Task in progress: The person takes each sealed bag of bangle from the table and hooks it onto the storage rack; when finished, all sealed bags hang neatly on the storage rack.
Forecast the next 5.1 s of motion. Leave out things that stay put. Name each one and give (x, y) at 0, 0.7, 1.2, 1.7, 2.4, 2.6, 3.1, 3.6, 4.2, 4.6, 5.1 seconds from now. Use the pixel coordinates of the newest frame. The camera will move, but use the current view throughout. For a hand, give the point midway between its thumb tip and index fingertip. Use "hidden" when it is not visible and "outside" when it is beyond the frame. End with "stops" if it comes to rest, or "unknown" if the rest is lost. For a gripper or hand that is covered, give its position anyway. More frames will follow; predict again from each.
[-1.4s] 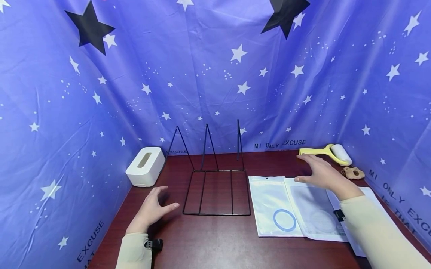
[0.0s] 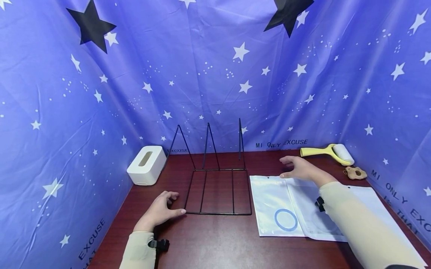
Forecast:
sealed bag with blue bangle: (275, 205) (275, 205) (275, 205) (275, 205) (275, 204) (275, 203) (271, 198) (270, 190) (272, 188) (276, 188) (276, 188)
right hand: (284, 169) (280, 175) (281, 179) (282, 181) (282, 181) (283, 179) (277, 171) (279, 162) (286, 161) (292, 163) (294, 166)

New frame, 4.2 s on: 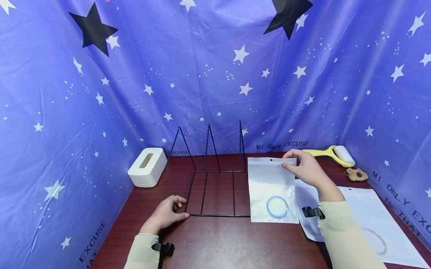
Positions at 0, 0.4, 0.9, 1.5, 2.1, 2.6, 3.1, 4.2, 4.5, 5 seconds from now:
sealed bag with blue bangle: (273, 190) (276, 190) (277, 189) (276, 190) (281, 186) (277, 188) (268, 189) (237, 190) (229, 192) (222, 192)
right hand: (286, 163) (292, 164) (295, 167) (298, 172) (302, 168) (301, 167) (293, 167) (258, 170) (251, 172) (242, 174)

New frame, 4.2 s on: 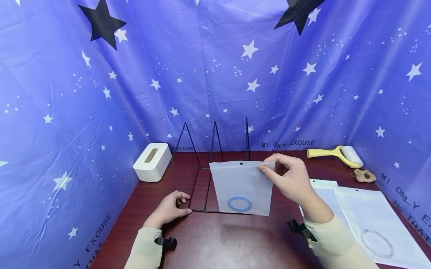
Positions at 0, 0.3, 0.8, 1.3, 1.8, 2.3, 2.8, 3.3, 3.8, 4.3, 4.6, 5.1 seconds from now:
sealed bag with blue bangle: (242, 188) (235, 190) (228, 190) (218, 193) (213, 193) (205, 196) (195, 196) (186, 192) (178, 191) (174, 189) (173, 188) (176, 184)
left hand: (193, 207) (192, 206) (193, 206) (191, 204) (193, 205) (189, 207) (180, 204) (170, 201) (161, 197) (156, 195) (157, 194) (159, 190)
right hand: (265, 169) (257, 171) (249, 172) (239, 173) (232, 176) (224, 181) (220, 185) (209, 181) (202, 180) (195, 177) (196, 175) (197, 170)

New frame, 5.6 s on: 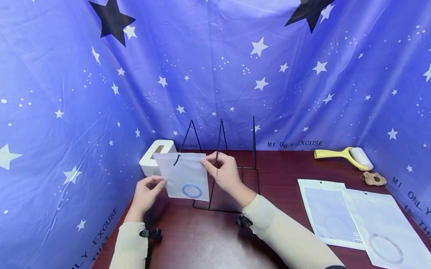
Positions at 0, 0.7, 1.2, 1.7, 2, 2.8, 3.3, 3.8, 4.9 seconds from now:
sealed bag with blue bangle: (185, 176) (188, 164) (191, 158) (193, 152) stops
left hand: (167, 182) (171, 171) (175, 163) (177, 157) (178, 156) (178, 155) (179, 155) (170, 157) (182, 185)
right hand: (205, 162) (207, 150) (210, 142) (211, 136) (211, 134) (211, 134) (212, 134) (219, 140) (277, 167)

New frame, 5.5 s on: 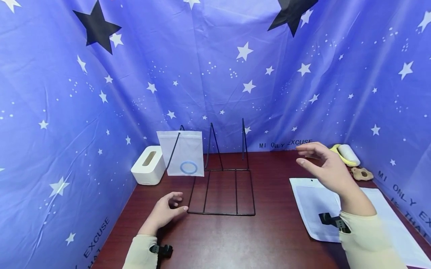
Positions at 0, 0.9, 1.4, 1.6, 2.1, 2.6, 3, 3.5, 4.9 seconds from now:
sealed bag with clear bangle: (321, 208) (321, 208) (321, 208) (321, 208) (321, 208) (321, 208) (321, 209) (315, 208) (302, 200)
right hand: (302, 155) (327, 153) (324, 161) (323, 163) (328, 174) (328, 180) (327, 183) (322, 183) (309, 172)

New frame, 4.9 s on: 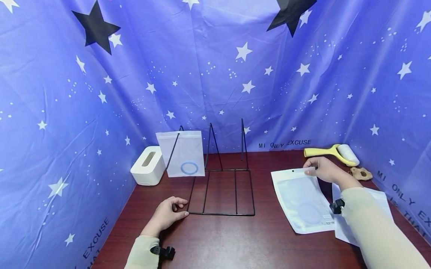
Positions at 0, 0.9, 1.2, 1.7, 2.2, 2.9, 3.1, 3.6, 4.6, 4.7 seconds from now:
sealed bag with clear bangle: (301, 200) (299, 191) (300, 189) (299, 186) (299, 186) (301, 176) (301, 175) (302, 175) (285, 184) (280, 186)
right hand: (309, 172) (315, 164) (322, 163) (321, 162) (323, 165) (334, 155) (336, 154) (340, 153) (325, 159) (319, 160)

